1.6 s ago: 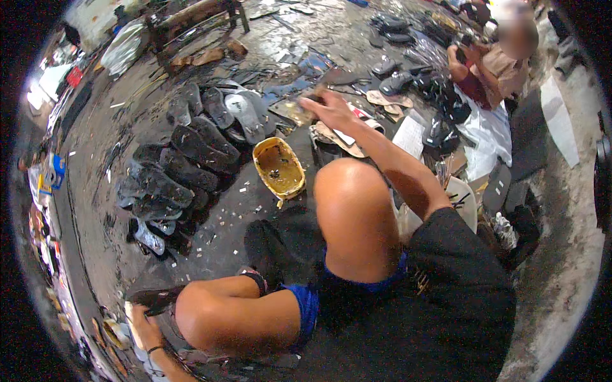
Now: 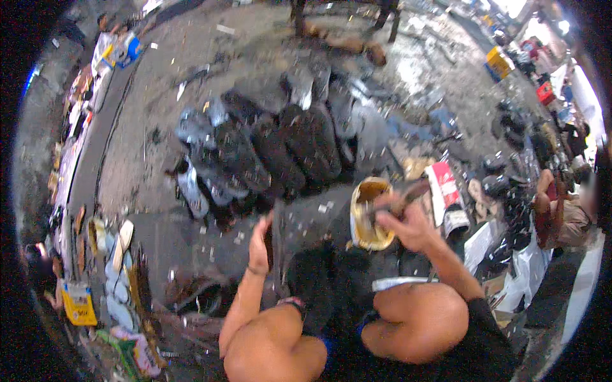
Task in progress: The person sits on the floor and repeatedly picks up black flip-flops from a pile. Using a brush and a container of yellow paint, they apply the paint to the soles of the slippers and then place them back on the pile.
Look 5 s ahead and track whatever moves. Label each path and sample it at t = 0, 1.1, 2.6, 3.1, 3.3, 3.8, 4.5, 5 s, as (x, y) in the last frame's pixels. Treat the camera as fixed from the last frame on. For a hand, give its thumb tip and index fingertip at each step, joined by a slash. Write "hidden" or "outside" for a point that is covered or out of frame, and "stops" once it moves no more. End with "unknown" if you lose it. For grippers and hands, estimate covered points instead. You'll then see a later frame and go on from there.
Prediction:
wooden-handled brush: (397, 202) (344, 132) (332, 196) (332, 246) (341, 165) (403, 217) (446, 247) (386, 206)
dark flip-flop with brown straps: (277, 248) (309, 204) (292, 174) (296, 169) (306, 173) (348, 147) (402, 144) hidden
left hand: (268, 221)/(277, 213) (241, 205)/(266, 185) (239, 188)/(260, 182) (249, 193)/(269, 183) (252, 191)/(269, 183) (315, 161)/(316, 152) (403, 148)/(400, 150) (318, 226)/(312, 215)
right hand: (376, 222)/(375, 211) (315, 156)/(314, 145) (316, 267)/(301, 254) (313, 245)/(302, 232) (323, 193)/(317, 180) (390, 223)/(391, 216) (437, 247)/(438, 243) (384, 214)/(387, 206)

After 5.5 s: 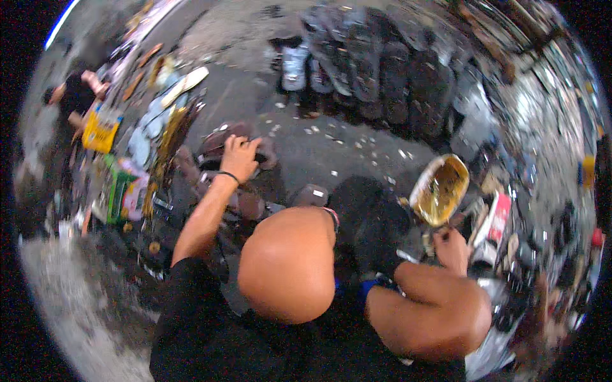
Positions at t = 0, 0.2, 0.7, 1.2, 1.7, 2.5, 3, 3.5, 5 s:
wooden-handled brush: (442, 234) (453, 240) (464, 248) (515, 244) (438, 119) (451, 98) (468, 185) (478, 203) (461, 137)
black flip-flop with silver straps: (232, 155) (260, 115) (358, 164) (375, 169) (397, 139) (406, 127) (354, 157) (369, 122) (427, 103)
left hand: (256, 158)/(261, 141) (247, 108)/(238, 98) (335, 175)/(332, 160) (360, 176)/(366, 155) (361, 105)/(380, 111) (362, 107)/(389, 110) (327, 148)/(341, 156) (330, 122)/(346, 135) (380, 101)/(394, 106)
right hand: (443, 234)/(450, 235) (455, 239)/(458, 241) (462, 247)/(460, 245) (520, 254)/(517, 241) (426, 131)/(431, 111) (448, 102)/(449, 95) (452, 186)/(457, 181) (457, 206)/(457, 198) (431, 138)/(438, 128)

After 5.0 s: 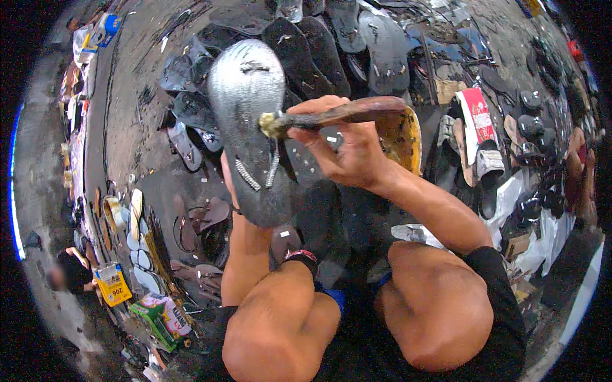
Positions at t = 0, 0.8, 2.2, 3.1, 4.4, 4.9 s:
wooden-handled brush: (330, 117) (295, 270) (464, 187) (422, 190) (407, 137) (409, 142)
black flip-flop with silver straps: (251, 132) (275, 117) (411, 52) (412, 62) stops
brown flip-flop with dark sole: hidden hidden hidden (203, 212) (296, 195) (296, 191)
left hand: (235, 146)/(254, 133) (239, 137)/(258, 126) (392, 62)/(393, 63) (207, 214)/(196, 198) (313, 205)/(312, 189) (298, 206)/(292, 193)
right hand: (296, 153)/(291, 141) (286, 242)/(265, 233) (453, 187)/(445, 191) (419, 191)/(425, 185) (395, 143)/(385, 135) (400, 144)/(391, 139)

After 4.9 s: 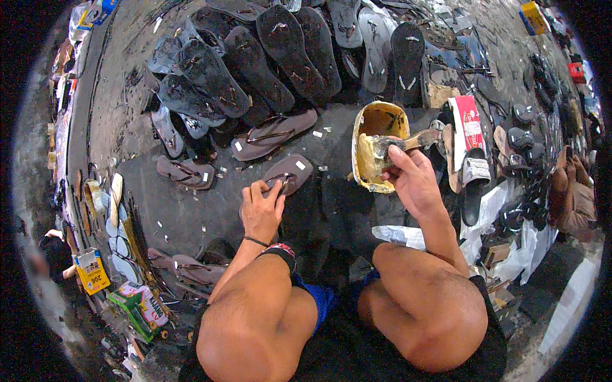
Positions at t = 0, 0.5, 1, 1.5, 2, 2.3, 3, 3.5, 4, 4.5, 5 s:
wooden-handled brush: (402, 144) (373, 122) (348, 79) (343, 50) (387, 138) (411, 201) (334, 117) (310, 265) (364, 165) (415, 137) (407, 183)
brown flip-flop with dark sole: (281, 182) (291, 166) (279, 159) (274, 159) (260, 187) (246, 184) (238, 106) (269, 97) (233, 50) (206, 29) (206, 29)
brown flip-flop with dark sole: (274, 135) (274, 135) (274, 135) (274, 135) (274, 135) (274, 135) (274, 135) (274, 135) (274, 135) (282, 158) (241, 164)
left hand: (283, 199)/(278, 184) (274, 131)/(296, 127) (242, 130)/(274, 115) (235, 135)/(263, 119) (241, 202)/(261, 195) (240, 213)/(257, 209) (223, 112)/(250, 104) (264, 97)/(299, 97) (212, 67)/(228, 50) (279, 172)/(287, 160) (254, 180)/(246, 171)
right hand: (393, 145)/(384, 139) (350, 134)/(347, 110) (325, 102)/(322, 82) (320, 62)/(322, 46) (385, 142)/(390, 135) (410, 197)/(411, 189) (300, 171)/(281, 147) (300, 238)/(270, 227) (348, 178)/(346, 164) (400, 141)/(407, 135) (397, 193)/(393, 186)

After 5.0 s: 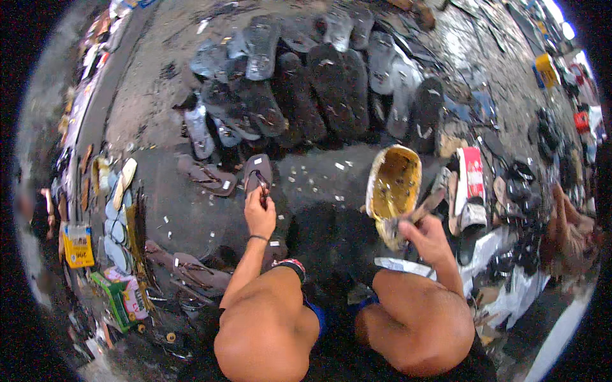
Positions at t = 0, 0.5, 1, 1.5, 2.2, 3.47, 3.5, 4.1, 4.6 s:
wooden-handled brush: (411, 218) (377, 163) (366, 108) (355, 107) (425, 174) (314, 252) (307, 270) (390, 182) (435, 221)
brown flip-flop with dark sole: (258, 181) (286, 199) (304, 188) (309, 187) (266, 204) (321, 134) (309, 137) (338, 101) (377, 51)
left hand: (269, 198)/(263, 189) (292, 175)/(290, 163) (267, 166)/(293, 156) (268, 172)/(283, 163) (264, 279)/(278, 277) (272, 146)/(292, 145) (262, 144)/(285, 142) (295, 104)/(311, 97) (368, 65)/(359, 62)
right hand: (402, 225)/(398, 220) (365, 165)/(361, 156) (341, 120)/(341, 109) (333, 122)/(334, 109) (413, 173)/(419, 168) (312, 195)/(301, 175) (304, 216)/(294, 195) (367, 194)/(368, 181) (421, 220)/(421, 216)

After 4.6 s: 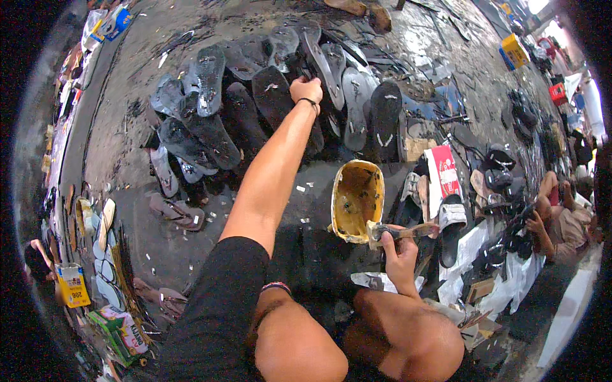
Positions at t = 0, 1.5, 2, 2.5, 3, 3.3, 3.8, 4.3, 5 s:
wooden-handled brush: (402, 232) (297, 164) (283, 191) (287, 151) (387, 187) (379, 218) (257, 258) (266, 301) (335, 215)
brown flip-flop with dark sole: (321, 65) (321, 81) stops
brown flip-flop with dark sole: (177, 212) (260, 225) (242, 204) (236, 203) (247, 238) (238, 204) (216, 159) (250, 168) (164, 84)
left hand: (317, 81)/(309, 78) (233, 187)/(254, 182) (213, 178)/(242, 162) (199, 185)/(221, 168) (236, 278)/(252, 274) (222, 208)/(240, 202) (189, 168)/(213, 155) (224, 163)/(245, 157) (150, 98)/(156, 89)
right hand: (385, 234)/(386, 228) (275, 182)/(276, 165) (267, 209)/(266, 196) (268, 176)/(269, 158) (375, 189)/(380, 183) (357, 233)/(354, 220) (263, 260)/(247, 251) (268, 283)/(244, 277) (320, 229)/(320, 218)

